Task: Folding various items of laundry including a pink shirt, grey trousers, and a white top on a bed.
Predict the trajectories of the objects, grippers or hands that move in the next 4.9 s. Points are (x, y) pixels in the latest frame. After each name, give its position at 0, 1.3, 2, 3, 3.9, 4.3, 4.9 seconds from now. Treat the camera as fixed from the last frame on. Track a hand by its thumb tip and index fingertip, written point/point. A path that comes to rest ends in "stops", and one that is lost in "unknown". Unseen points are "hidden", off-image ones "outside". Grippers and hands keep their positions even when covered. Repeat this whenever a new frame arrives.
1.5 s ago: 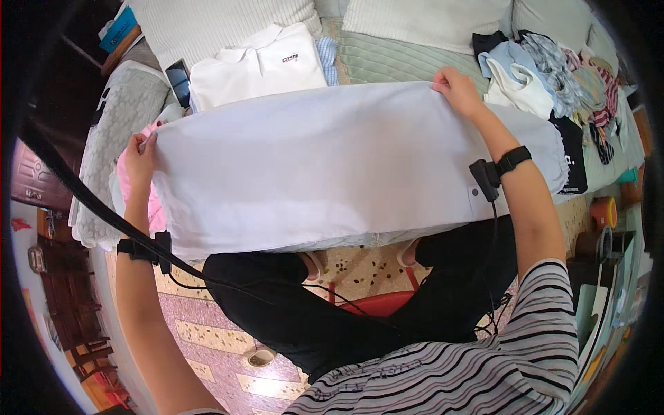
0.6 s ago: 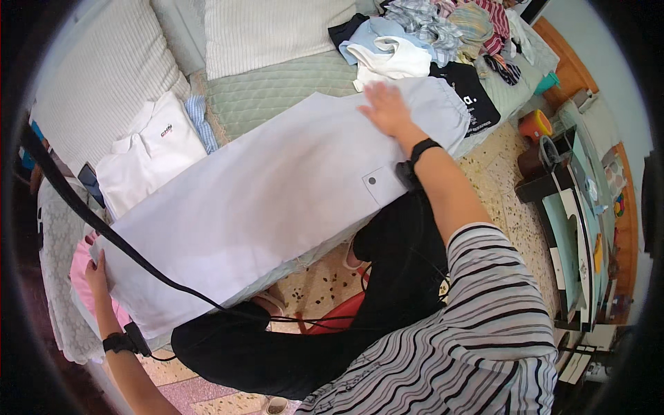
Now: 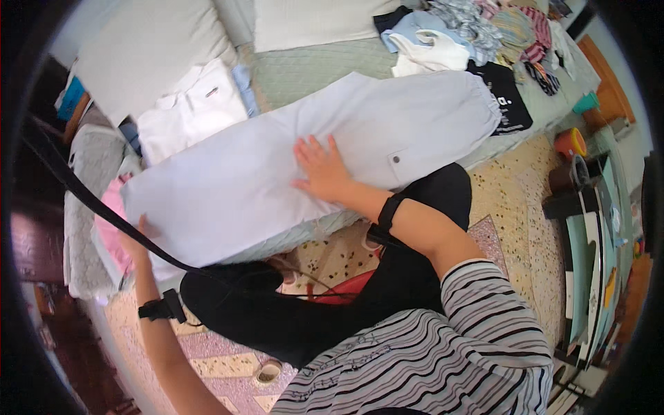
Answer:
light grey trousers: (306, 164) (280, 160) (285, 170) (309, 156) (343, 159) (332, 159) (297, 171)
left hand: (142, 219)/(131, 223) (121, 228)/(131, 222) (153, 253)/(161, 252) (169, 255)/(169, 252) (148, 255)/(154, 252) (137, 226)/(137, 227) (158, 254)/(161, 249)
right hand: (297, 183)/(299, 146) (372, 127)/(386, 107) (372, 127)/(385, 106) (249, 216)/(241, 188) (456, 89)/(477, 81) (468, 95)/(489, 89) (282, 196)/(287, 159)

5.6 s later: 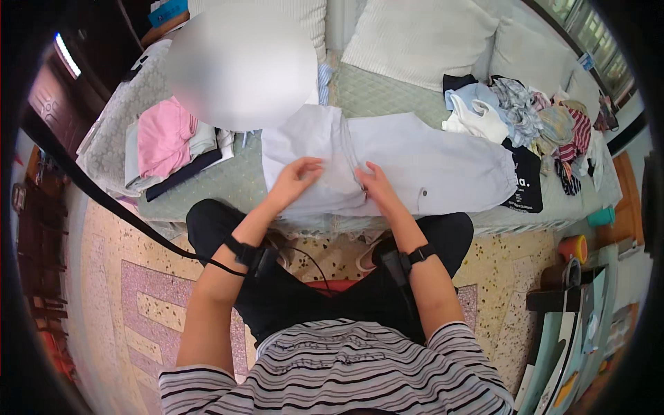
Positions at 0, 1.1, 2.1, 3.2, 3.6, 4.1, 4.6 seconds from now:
light grey trousers: (384, 161) (377, 163) (378, 164) (375, 160) (375, 161) (362, 154) (398, 175)
left hand: (317, 175)/(317, 160) (285, 209)/(298, 183) (288, 209)/(301, 184) (270, 141)/(268, 136) (261, 167)/(260, 167) (240, 129)/(249, 125) (391, 147)/(395, 131)
right hand: (357, 169)/(365, 167) (368, 157)/(388, 138) (382, 185)/(389, 164) (356, 189)/(364, 168) (343, 182)/(356, 158) (325, 159)/(335, 148) (378, 108)/(374, 116)

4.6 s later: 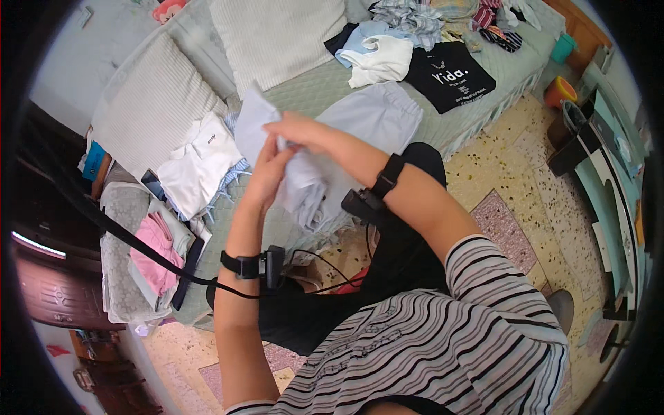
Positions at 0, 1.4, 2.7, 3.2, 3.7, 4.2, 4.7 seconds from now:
light grey trousers: (322, 161) (350, 129) (341, 142) (237, 166) (114, 233) (152, 249) (143, 256)
left hand: (292, 148)/(291, 131) (322, 187)/(322, 184) (322, 181)/(330, 179) (213, 207)/(225, 199) (112, 295)/(115, 288) (161, 305)/(161, 309) (227, 209)/(214, 196)
right hand: (263, 126)/(273, 131) (276, 138)/(283, 125) (393, 123)/(409, 112) (302, 109)/(302, 105) (129, 201)/(133, 178) (173, 235)/(187, 207) (302, 132)/(309, 113)

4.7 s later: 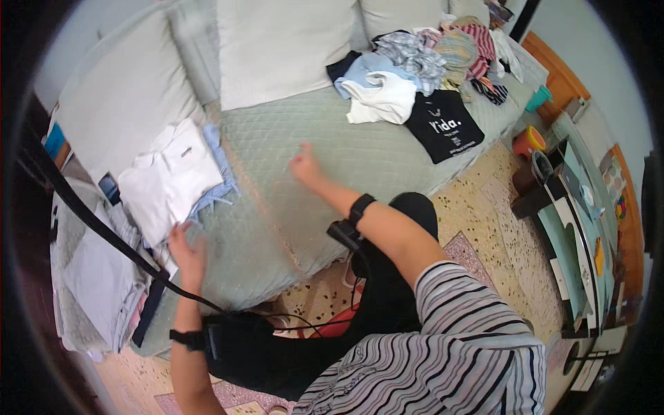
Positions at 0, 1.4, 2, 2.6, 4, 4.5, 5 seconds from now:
white sleeveless top: (380, 99) (294, 233) (272, 263) (286, 304) (303, 286) (299, 284) (256, 171)
left hand: (200, 240)/(185, 224) (252, 252)/(262, 249) (193, 262)/(216, 250) (59, 216)/(105, 221) (134, 219)/(137, 231) (114, 213)/(122, 214) (115, 106)/(118, 110)
right hand: (289, 161)/(300, 141) (290, 262)/(283, 243) (303, 223)/(294, 208) (375, 127)/(340, 125) (412, 163)/(363, 115) (416, 109)/(371, 80) (316, 11)/(296, 13)

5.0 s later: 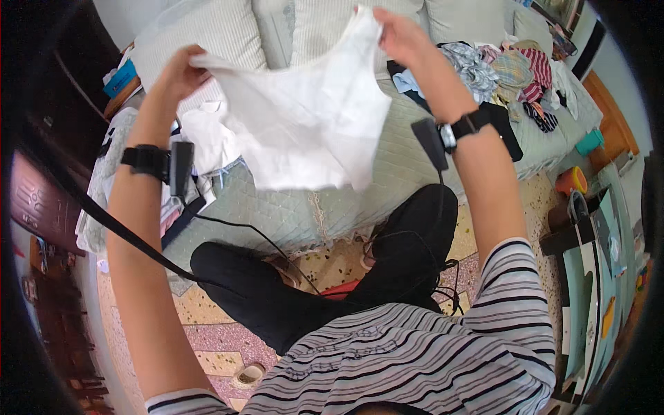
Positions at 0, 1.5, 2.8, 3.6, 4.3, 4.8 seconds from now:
white sleeveless top: (306, 122) (335, 171) (335, 154) stops
left hand: (203, 50)/(204, 53) (279, 182)/(277, 179) (291, 156)/(280, 139) (297, 214)/(289, 211) (284, 227)/(278, 228) (284, 171)/(269, 169)
right hand: (373, 9)/(358, 9) (384, 158)/(388, 151) (377, 144)/(393, 125) (381, 190)/(391, 189) (388, 201)/(396, 201) (382, 148)/(395, 140)

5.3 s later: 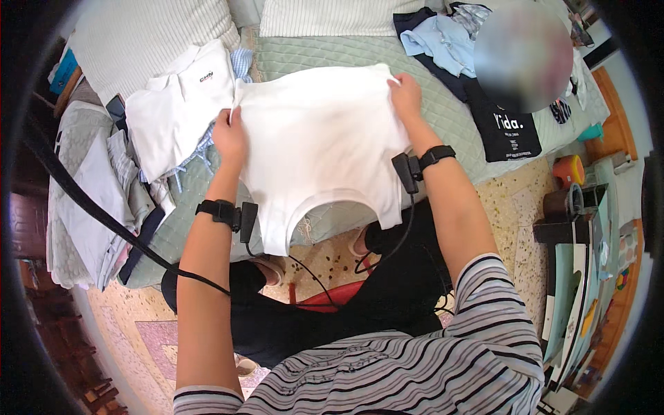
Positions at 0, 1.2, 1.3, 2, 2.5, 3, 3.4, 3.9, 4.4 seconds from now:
white sleeveless top: (317, 137) (320, 137) (314, 143) (310, 156) (315, 148) (326, 139) (336, 133) (340, 132) (338, 140)
left hand: (241, 111)/(238, 118) (286, 205)/(288, 203) (283, 199)/(283, 212) (297, 211)/(289, 202) (300, 227)/(289, 196) (313, 238)/(316, 206) (312, 241)/(324, 222) (315, 248)/(327, 229) (319, 243)/(324, 220)
right hand: (383, 84)/(393, 83) (397, 184)/(403, 175) (353, 144)/(357, 132) (274, 92)/(267, 81) (290, 64)/(288, 68) (291, 96)/(298, 66) (300, 130)/(289, 97) (318, 159)/(312, 137) (372, 161)/(369, 144)

